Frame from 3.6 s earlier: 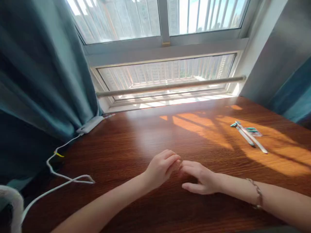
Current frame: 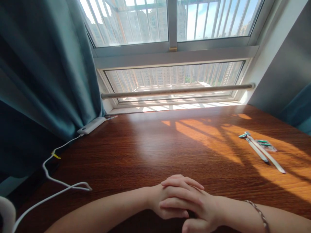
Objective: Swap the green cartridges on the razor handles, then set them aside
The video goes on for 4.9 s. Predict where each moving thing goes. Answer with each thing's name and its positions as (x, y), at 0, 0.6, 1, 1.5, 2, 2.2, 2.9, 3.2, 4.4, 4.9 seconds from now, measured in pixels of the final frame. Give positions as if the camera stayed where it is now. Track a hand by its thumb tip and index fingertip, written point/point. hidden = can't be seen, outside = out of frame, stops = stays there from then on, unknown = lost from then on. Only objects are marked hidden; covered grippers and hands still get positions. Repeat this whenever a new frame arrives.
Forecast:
left hand: outside/(205, 200) (192, 219)/(201, 202) (198, 206)/(201, 201) (199, 205)/(201, 200) (198, 203)/(198, 196) (198, 203)/(200, 197) (195, 210)/(197, 201) (197, 211)/(200, 201) (193, 193)/(181, 191) (195, 191)/(182, 191)
right hand: outside/(164, 205) outside/(162, 207) (176, 229)/(162, 208) (175, 227)/(162, 209) (175, 225)/(163, 209) (176, 225)/(162, 209) (176, 224)/(162, 210) (176, 224)/(162, 210) (249, 136)/(259, 133) (245, 143)/(250, 140)

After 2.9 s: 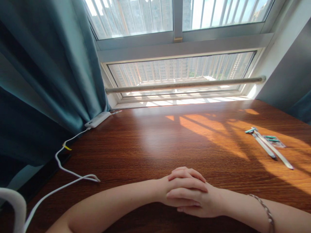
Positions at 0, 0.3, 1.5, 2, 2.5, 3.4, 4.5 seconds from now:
gray and black razor handle: (263, 144) (263, 144) (263, 144) (258, 143) (231, 145) (202, 144) (183, 145)
white toothbrush: (273, 149) (273, 149) (273, 149) (270, 150) (235, 145) (205, 148) (187, 148)
clear case with green cartridge: (274, 141) (274, 141) hidden hidden hidden hidden (191, 144)
green razor cartridge: (249, 131) (249, 131) (249, 131) (245, 131) (221, 132) (197, 130) (180, 133)
left hand: (199, 200)/(202, 192) (201, 201)/(205, 192) (198, 184)/(185, 182) (200, 183)/(187, 182) (201, 181)/(189, 181) (201, 159)/(200, 156) (185, 159)/(192, 153)
right hand: (181, 211)/(168, 198) (181, 212)/(169, 198) (257, 131)/(267, 128) (251, 138)/(257, 136) (227, 141)/(229, 140) (196, 138)/(201, 139) (190, 149)/(188, 145)

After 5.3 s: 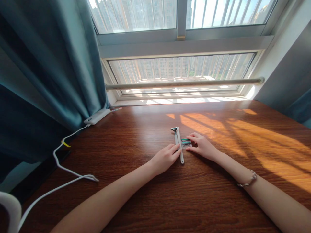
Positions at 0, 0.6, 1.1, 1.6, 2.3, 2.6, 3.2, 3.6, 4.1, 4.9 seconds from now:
white toothbrush: (180, 145) (180, 145) (180, 143) (180, 139) (177, 141) (177, 143) (177, 143) (177, 143) (177, 141) (179, 139)
left hand: (177, 155)/(182, 151) (177, 156)/(181, 153) (179, 147)/(173, 151) (175, 148)/(170, 152) stops
right hand: (187, 149)/(185, 140) (189, 144)/(187, 141) (177, 161)/(179, 164) (181, 154)/(181, 152) (181, 155)/(179, 157) (178, 162)/(175, 165) (178, 165)/(176, 167) (178, 165)/(175, 167) (179, 158)/(176, 159) (180, 155)/(176, 154)

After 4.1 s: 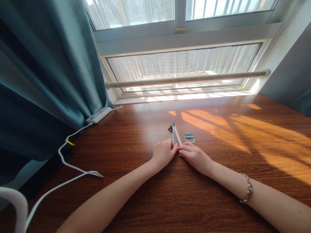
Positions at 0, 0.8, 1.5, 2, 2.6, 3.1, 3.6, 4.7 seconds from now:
gray and black razor handle: (173, 139) (174, 139) (174, 139) (177, 139) (183, 145) (184, 146) (178, 153) (175, 150)
white toothbrush: (178, 138) (180, 135) (186, 133) (186, 132) (186, 130) stops
green razor cartridge: (170, 127) (170, 127) (170, 127) (180, 127) (192, 129) (189, 127) (182, 134) (187, 142)
left hand: (177, 144)/(172, 149) (177, 144)/(171, 149) (177, 144)/(171, 149) (177, 147)/(172, 149) (180, 154)/(177, 157) (187, 165)/(178, 161) (183, 149)/(187, 147) (180, 143)/(182, 156)
right hand: (180, 154)/(178, 156) (182, 152)/(178, 150) (186, 148)/(183, 148) (183, 151)/(178, 151) (182, 147)/(187, 146) (185, 144)/(185, 143) (178, 157)/(176, 148) (188, 151)/(181, 138)

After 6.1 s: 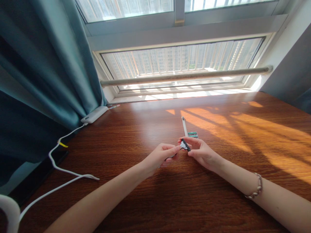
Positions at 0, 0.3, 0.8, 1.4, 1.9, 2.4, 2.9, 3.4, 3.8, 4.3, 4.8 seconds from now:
gray and black razor handle: (173, 154) (173, 154) (173, 154) (171, 154) (171, 154) (167, 150) (164, 150) (166, 150) (167, 148) (166, 148) (170, 153)
green razor cartridge: (186, 145) (186, 145) (187, 144) (187, 142) (187, 141) (186, 142) (185, 142) (185, 142) (195, 133) (203, 136) (201, 141)
left hand: (180, 146)/(176, 160) (180, 146)/(176, 160) (180, 146)/(175, 159) (179, 145)/(175, 159) (177, 143)/(176, 158) (173, 138)/(173, 149) (169, 136)/(172, 147) (172, 137)/(175, 147) (175, 142)/(173, 144) (174, 141)/(175, 143) (177, 147)/(173, 149)
right hand: (188, 154)/(182, 139) (188, 154)/(182, 140) (188, 154)/(184, 138) (189, 150)/(184, 137) (189, 149)/(183, 136) (188, 150)/(182, 139) (188, 145)/(182, 140) (188, 147)/(182, 142) (195, 140)/(192, 132) (206, 139)/(202, 136) (202, 147)/(198, 137)

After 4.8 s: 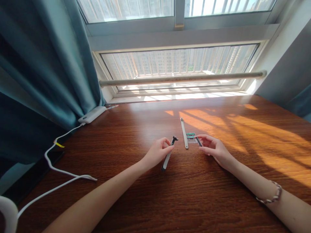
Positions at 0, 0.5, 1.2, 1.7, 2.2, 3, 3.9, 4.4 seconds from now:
gray and black razor handle: (169, 153) (168, 155) (167, 151) (166, 150) (166, 147) (172, 146) (170, 144) (171, 142)
white toothbrush: (184, 133) (184, 133) (184, 133) (184, 133) (189, 129) (200, 144) (197, 139) (192, 141)
green razor cartridge: (199, 142) (195, 152) stops
left hand: (176, 147)/(172, 149) (174, 149)/(172, 150) (172, 146)/(172, 146) (172, 143)/(170, 145) (171, 142)/(171, 143) (176, 150)/(177, 147) (172, 147)/(176, 140) (171, 145)/(174, 138)
right hand: (200, 148)/(197, 138) (195, 160)/(194, 150) (199, 157)/(195, 147) (180, 129)/(183, 125) (195, 135)/(192, 134) (205, 147)/(202, 148) (202, 145)/(201, 143) (200, 147)/(199, 143)

